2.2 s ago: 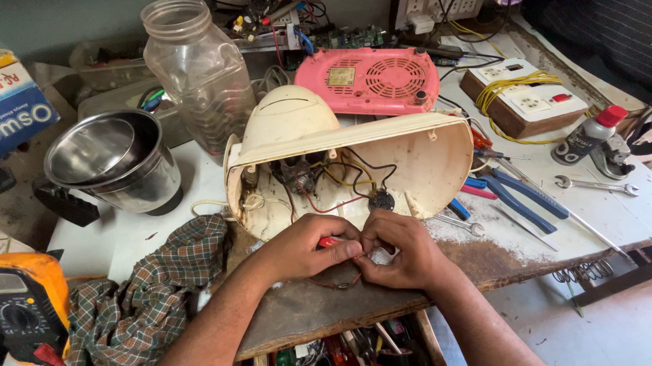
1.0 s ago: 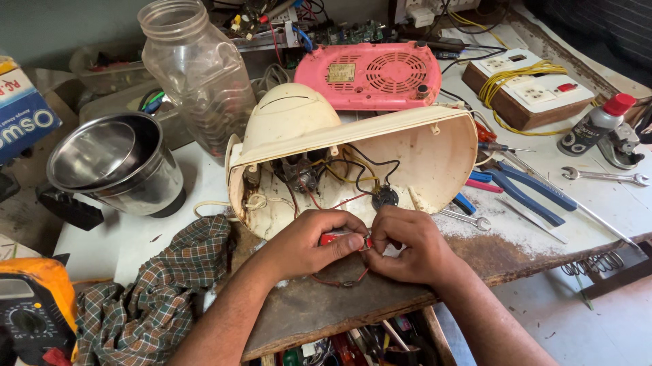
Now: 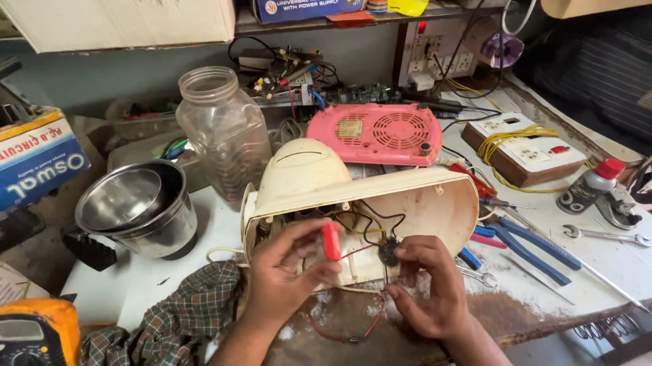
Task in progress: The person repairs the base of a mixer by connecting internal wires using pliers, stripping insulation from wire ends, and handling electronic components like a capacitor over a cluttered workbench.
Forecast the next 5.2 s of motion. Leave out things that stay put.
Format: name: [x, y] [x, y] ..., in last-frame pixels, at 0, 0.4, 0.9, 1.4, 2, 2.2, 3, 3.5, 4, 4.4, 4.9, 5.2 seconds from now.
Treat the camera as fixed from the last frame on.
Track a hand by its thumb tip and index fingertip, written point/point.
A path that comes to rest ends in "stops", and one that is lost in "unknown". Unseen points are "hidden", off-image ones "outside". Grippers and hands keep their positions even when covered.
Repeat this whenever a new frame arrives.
small red and white cardboard box: [331, 241] [364, 263] [360, 268] [362, 260] [369, 259] [370, 261] [360, 260] [359, 254] [359, 258] [357, 255] [369, 249] [367, 255]
left hand: [338, 269]/[327, 222] [361, 280]/[360, 244] [368, 289]/[364, 247] [366, 279]/[365, 241] [363, 278]/[372, 242] [364, 280]/[373, 246] [359, 279]/[365, 240] [363, 278]/[357, 243] [364, 279]/[368, 245] [362, 276]/[358, 233] [355, 277]/[371, 256] [370, 275]/[388, 254]
right hand: [393, 285]/[405, 252] [377, 292]/[386, 251] [391, 272]/[387, 254] [390, 273]/[396, 261] [381, 270]/[383, 255] [381, 267]/[383, 254] [376, 283]/[378, 260] [378, 287]/[375, 277] [375, 290]/[375, 278] [380, 290]/[378, 276] [380, 267]/[367, 253] [384, 280]/[369, 261]

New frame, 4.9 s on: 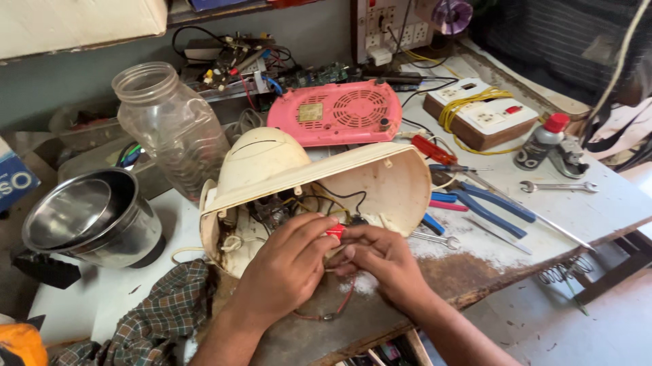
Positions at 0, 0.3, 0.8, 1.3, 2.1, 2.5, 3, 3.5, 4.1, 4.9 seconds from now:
small red and white cardboard box: [334, 233] [330, 237] [324, 243] [306, 243] [280, 261] [259, 286] [256, 309] stops
left hand: [321, 261]/[332, 239] [336, 258]/[352, 236] [318, 263]/[337, 232] [315, 272]/[322, 236] [291, 290]/[282, 260] [270, 314]/[269, 285] outside [401, 364]/outside [404, 354]/[404, 356] [403, 335]/[400, 325]

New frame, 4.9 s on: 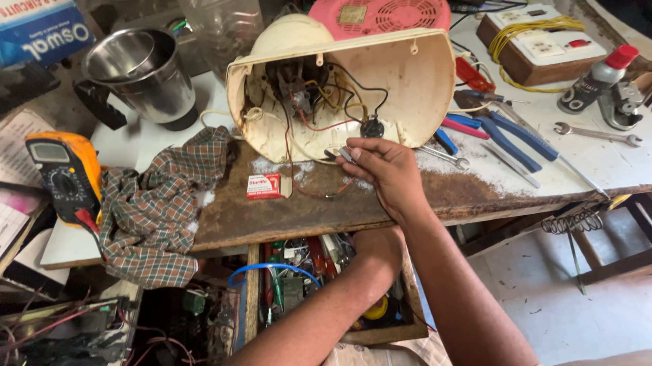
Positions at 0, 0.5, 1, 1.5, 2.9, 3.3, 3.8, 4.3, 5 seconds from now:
small brass brush cap: hidden hidden hidden hidden [343, 233] [342, 232] [321, 173] [319, 158] [331, 139]
left hand: [390, 244]/[390, 237] [364, 244]/[362, 248] [364, 251]/[358, 246] [381, 249]/[378, 247] [341, 246]/[356, 246] [326, 240]/[338, 244] [321, 178]/[321, 166] [322, 168]/[315, 154] [330, 147]/[335, 133]

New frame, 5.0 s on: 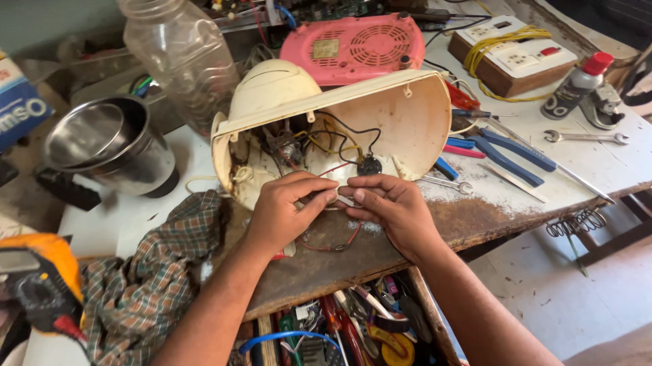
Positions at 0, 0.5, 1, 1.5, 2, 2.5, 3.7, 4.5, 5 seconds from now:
small brass brush cap: [335, 190] [335, 199] [334, 208] [338, 209] [342, 210] [345, 207] [342, 204] [303, 188] [266, 229]
left hand: [335, 199]/[338, 184] [313, 196]/[315, 187] [329, 222]/[332, 210] [337, 216]/[342, 177] [340, 219]/[346, 191] [335, 214]/[342, 198] [336, 212]/[328, 207] [300, 194]/[306, 180] [260, 233]/[263, 221]
right hand: [362, 191]/[352, 183] [362, 200]/[353, 177] [356, 203]/[353, 179] [352, 214]/[349, 189] [350, 220]/[354, 191] [351, 216]/[354, 197] [355, 208]/[354, 200] [347, 210]/[345, 196] [349, 219]/[333, 211]

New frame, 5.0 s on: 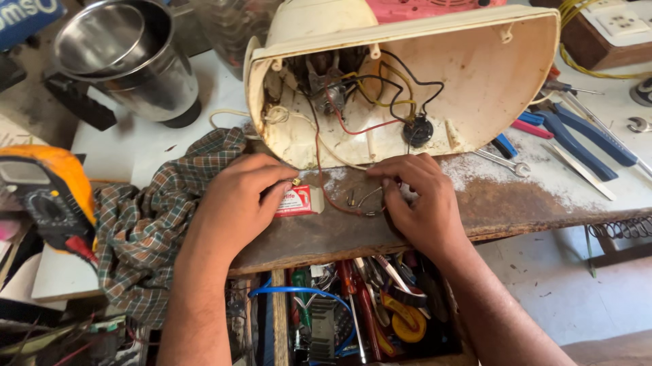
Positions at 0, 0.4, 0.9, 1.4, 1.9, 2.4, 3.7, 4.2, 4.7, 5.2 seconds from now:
dark carbon brush with spring: [351, 197] [353, 195] [356, 193] [358, 191] [344, 192] [341, 191] [341, 177] [351, 186] [346, 177] [359, 200]
left hand: [289, 185]/[293, 172] [341, 189]/[352, 189] [343, 202]/[345, 193] [349, 203]/[355, 188] [343, 206]/[348, 189] [340, 204]/[348, 186] [347, 186]/[349, 170] [353, 195]/[354, 180] [352, 192]/[353, 172] [362, 208]/[355, 193]
right hand: [393, 183]/[375, 172] [391, 187]/[375, 174] [377, 201]/[368, 176] [369, 199]/[363, 170] [366, 202]/[366, 183] [366, 198]/[370, 179] [397, 178]/[383, 167] [379, 196]/[384, 188] [365, 213]/[378, 164] [376, 199]/[376, 194]

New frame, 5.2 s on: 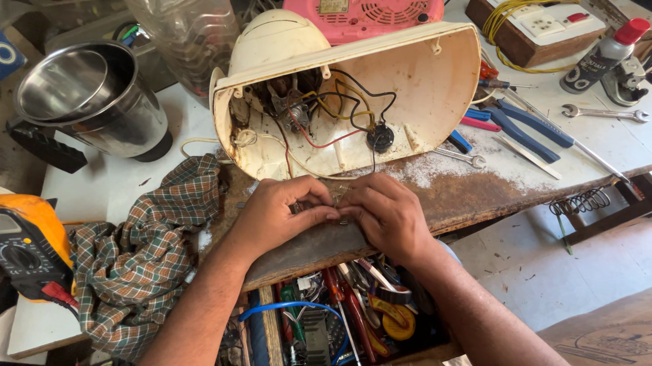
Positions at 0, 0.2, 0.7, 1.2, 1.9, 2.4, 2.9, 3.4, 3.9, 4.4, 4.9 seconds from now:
dark carbon brush with spring: [334, 210] [332, 201] [333, 197] [333, 193] [323, 192] [326, 195] [327, 193] [323, 187] [324, 191] [323, 193] hidden
left hand: [337, 218]/[328, 204] [331, 210]/[328, 192] [323, 205]/[332, 193] [325, 204]/[332, 192] [319, 200]/[322, 185] [317, 205]/[321, 189] [318, 202]/[322, 196] [313, 197]/[317, 188] [321, 200]/[320, 189] [323, 205]/[322, 188] [321, 192]/[303, 209]
right hand: [348, 208]/[347, 203] [357, 196]/[355, 194] [365, 190]/[361, 187] [361, 187]/[366, 193] [354, 201]/[361, 184] [358, 193]/[358, 190] [360, 186]/[374, 196] [357, 197]/[361, 173] [360, 193]/[361, 188] [359, 193]/[363, 191] [349, 208]/[357, 202]

